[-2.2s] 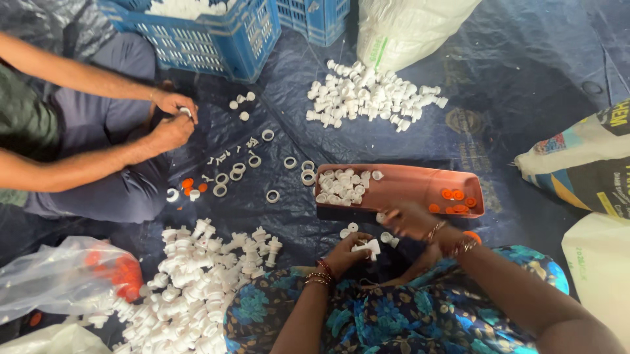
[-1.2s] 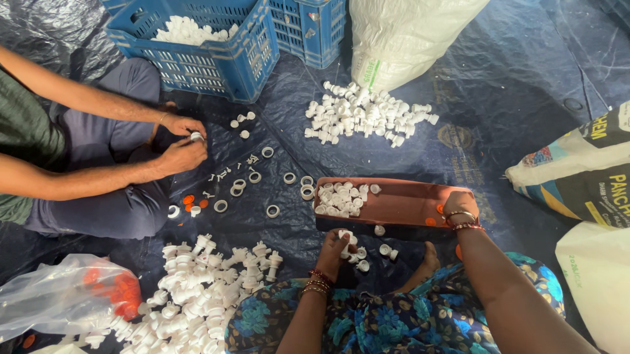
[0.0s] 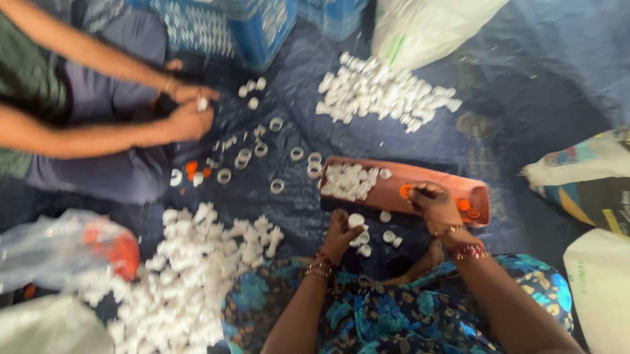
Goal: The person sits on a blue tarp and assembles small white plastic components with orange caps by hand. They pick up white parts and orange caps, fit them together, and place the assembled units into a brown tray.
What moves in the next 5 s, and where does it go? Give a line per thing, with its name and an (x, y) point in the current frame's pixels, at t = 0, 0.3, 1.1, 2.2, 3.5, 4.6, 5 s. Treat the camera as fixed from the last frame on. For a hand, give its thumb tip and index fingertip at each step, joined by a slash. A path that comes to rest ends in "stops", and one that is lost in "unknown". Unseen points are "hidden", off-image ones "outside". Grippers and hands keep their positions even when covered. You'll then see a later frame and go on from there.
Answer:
white plastic tap body: (355, 222) (365, 244) (368, 248) (361, 244) (368, 247) (348, 239) (330, 237)
orange cap: (406, 191) (378, 233) (370, 243) (364, 240) hidden hidden hidden
white plastic insert cap: hidden hidden hidden hidden (373, 244) (351, 235) (333, 234)
left hand: (362, 229)/(350, 215) (373, 253)/(359, 239) (376, 257)/(365, 240) (373, 248)/(358, 234) (380, 252)/(369, 239) (354, 239)/(349, 233) (333, 237)/(328, 234)
right hand: (413, 191)/(412, 189) (384, 236)/(384, 229) (377, 249)/(370, 244) (387, 209)/(386, 206) (379, 244)/(375, 237) (360, 218)/(361, 214) (309, 188)/(308, 181)

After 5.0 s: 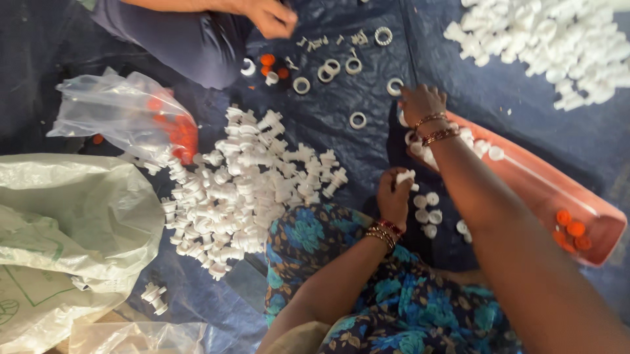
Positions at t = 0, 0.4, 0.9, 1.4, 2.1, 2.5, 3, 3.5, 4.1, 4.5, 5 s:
white plastic tap body: (406, 178) (398, 175) (393, 177) (396, 182) (410, 182) (460, 212) (460, 222) (464, 221) (464, 208) (455, 204) (448, 205)
white plastic insert cap: (411, 175) (403, 172) hidden hidden (416, 179) (468, 212) hidden hidden hidden hidden hidden
white threaded ring: hidden hidden hidden (410, 156) (436, 146) (489, 225) (473, 225) (475, 223) (474, 210) (464, 205) (457, 205)
left hand: (409, 179)/(405, 173) (404, 175)/(399, 169) (399, 177)/(392, 171) (400, 185)/(394, 178) (415, 181)/(411, 172) (464, 216)/(463, 200) (465, 230)/(465, 216) (468, 231)/(466, 215) (463, 214)/(460, 201) (455, 210)/(454, 198) (449, 209)/(447, 198)
right hand: (401, 107)/(403, 97) (387, 139)/(391, 118) (398, 140)/(397, 140) (412, 173)/(414, 145) (432, 154)/(448, 145) (489, 237)/(495, 210) (475, 237)/(477, 211) (483, 235)/(491, 195) (482, 223)/(480, 201) (469, 213)/(471, 192) (458, 220)/(469, 177)

